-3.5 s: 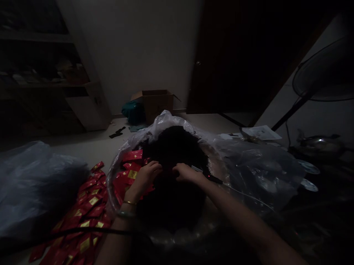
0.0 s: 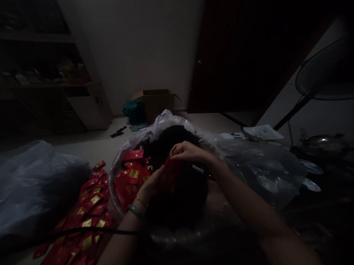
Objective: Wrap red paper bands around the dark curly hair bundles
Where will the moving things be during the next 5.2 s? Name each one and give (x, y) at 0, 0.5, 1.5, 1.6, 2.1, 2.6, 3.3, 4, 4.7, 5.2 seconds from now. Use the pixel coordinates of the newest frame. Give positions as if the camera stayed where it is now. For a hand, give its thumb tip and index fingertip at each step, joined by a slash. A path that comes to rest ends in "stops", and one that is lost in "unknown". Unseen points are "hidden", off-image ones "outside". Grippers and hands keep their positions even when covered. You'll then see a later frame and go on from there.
red foil packet with gold label: (169, 173) (167, 168) (171, 180) (170, 180) (166, 177) (171, 179) (171, 182) (171, 180) (172, 182) (172, 178)
black corded heat-sealing iron: (202, 172) (202, 172) (202, 172) (202, 172) (203, 172) (178, 164) (176, 163) (178, 161) (177, 163) (186, 159)
left hand: (164, 163)/(175, 166) (160, 159)/(174, 165) (171, 166)/(172, 165) (173, 168)/(175, 167) (164, 161)/(172, 167) (178, 174)/(178, 171) (165, 162)/(179, 169) (167, 163)/(179, 169) (168, 163)/(179, 170) (175, 167)/(174, 164)
right hand: (171, 159)/(173, 163) (177, 149)/(174, 146) (171, 164)/(172, 166) (171, 163)/(171, 165) (198, 176)/(197, 168) (178, 171)/(174, 164) (177, 166)/(174, 165) (178, 165)/(176, 163) (177, 166)/(174, 165) (185, 164)/(183, 160)

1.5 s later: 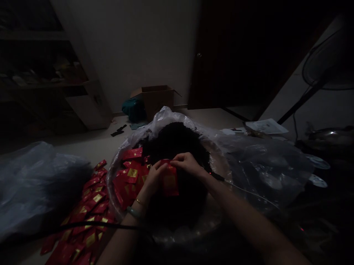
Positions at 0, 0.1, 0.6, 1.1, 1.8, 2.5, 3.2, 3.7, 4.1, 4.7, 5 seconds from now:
red foil packet with gold label: (170, 179) (169, 179) (165, 176) (169, 178) (169, 181) (170, 179) (171, 181) (170, 177) (170, 177) (177, 186) (175, 187)
black corded heat-sealing iron: (213, 174) (213, 174) (203, 170) (176, 164) (174, 163) (176, 160) (175, 162) (184, 157) (195, 166) (212, 181) (212, 181)
left hand: (169, 165)/(170, 164) (171, 167)/(174, 166) (163, 160)/(171, 165) (176, 173)/(177, 170) (163, 160)/(177, 168) (165, 162)/(178, 168) (166, 162)/(178, 169) (174, 165)/(173, 162) (171, 164)/(171, 165) (171, 166)/(171, 173) (173, 167)/(174, 170)
right hand: (169, 163)/(171, 165) (169, 162)/(170, 164) (199, 174)/(197, 165) (176, 169)/(173, 163) (175, 165)/(172, 163) (177, 164)/(174, 162) (175, 165)/(173, 163) (184, 162)/(182, 158) (180, 164)/(179, 160) (175, 165)/(177, 170) (174, 170)/(177, 170)

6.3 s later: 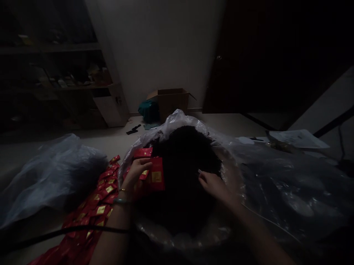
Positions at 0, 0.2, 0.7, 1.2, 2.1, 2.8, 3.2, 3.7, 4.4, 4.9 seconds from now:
red foil packet with gold label: (157, 174) (158, 175) (170, 181) (171, 183) (175, 181) (178, 182) (178, 182) (181, 176) (174, 173) (162, 162)
black corded heat-sealing iron: (205, 177) (215, 170) (219, 176) stops
left hand: (154, 164)/(155, 161) (156, 164)/(157, 157) (170, 173)/(171, 168) (164, 170)/(164, 166) unknown
right hand: (200, 177)/(197, 180) (207, 174)/(206, 177) (177, 178)/(171, 167) (180, 175)/(181, 177) (181, 181)/(181, 186) (173, 186)/(177, 189) (174, 184)/(175, 190) (187, 164)/(181, 176) (190, 156)/(179, 166) (166, 159)/(171, 149)

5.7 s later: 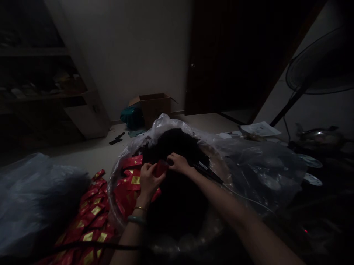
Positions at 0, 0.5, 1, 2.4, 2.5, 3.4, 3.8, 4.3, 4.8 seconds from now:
red foil packet with gold label: (160, 169) (161, 169) (161, 170) (164, 171) (165, 171) (167, 172) (168, 174) (167, 171) (168, 183)
left hand: (163, 170)/(159, 165) (166, 170)/(162, 166) (165, 172)/(161, 164) (173, 178)/(171, 174) (174, 179)/(171, 173) (176, 179)/(172, 176) (177, 181)/(174, 177) (172, 172)/(174, 171) (168, 169)/(167, 169)
right hand: (167, 165)/(167, 161) (168, 159)/(166, 157) (163, 159)/(160, 151) (166, 171)/(164, 173) (168, 174)/(164, 173) (174, 161)/(171, 158) (174, 170)/(168, 169) (173, 161)/(170, 158) (171, 172)/(173, 173)

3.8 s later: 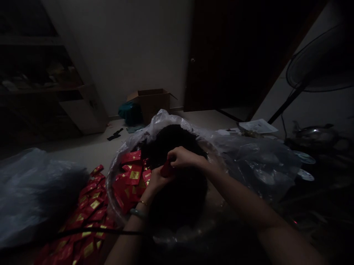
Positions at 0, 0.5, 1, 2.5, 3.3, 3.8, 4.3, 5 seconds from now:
red foil packet with gold label: (166, 169) (165, 167) (166, 178) (169, 177) (170, 183) (170, 186) (166, 179) (170, 182)
black corded heat-sealing iron: (207, 167) (207, 167) (207, 167) (207, 167) (207, 167) (207, 167) (204, 164) (178, 167)
left hand: (175, 176)/(172, 172) (170, 167)/(172, 167) (166, 164)/(165, 164) (169, 165)/(169, 163) (168, 165)/(168, 165) (174, 171)/(175, 173) (173, 171)/(172, 167) (178, 178)/(177, 176)
right hand: (172, 165)/(167, 164) (172, 156)/(168, 153) (169, 168)/(171, 168) (171, 165)/(173, 165) (171, 167)/(172, 167) (171, 168)/(172, 168) (197, 165)/(196, 159) (175, 169)/(171, 168)

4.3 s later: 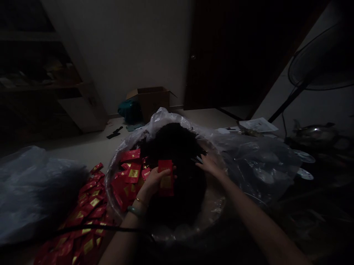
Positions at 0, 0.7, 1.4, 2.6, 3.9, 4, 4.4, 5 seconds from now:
red foil packet with gold label: (165, 177) (169, 180) (171, 183) (168, 180) (170, 183) (170, 183) (170, 183) (168, 178)
black corded heat-sealing iron: (204, 163) (177, 166) (181, 168) (178, 162) (177, 164) (177, 164) (177, 163) (194, 161)
left hand: (172, 169)/(171, 165) (177, 176)/(176, 174) (178, 178)/(178, 176) (164, 163)/(177, 169) (166, 164)/(176, 170) (166, 164)/(176, 169) (170, 163)/(175, 165) (168, 165)/(167, 166)
right hand: (196, 164)/(196, 158) (174, 167)/(171, 166) (178, 171)/(174, 168) (176, 162)/(177, 168) (174, 167)/(174, 168) (174, 167)/(174, 168) (177, 165)/(176, 165) (187, 163)/(186, 157)

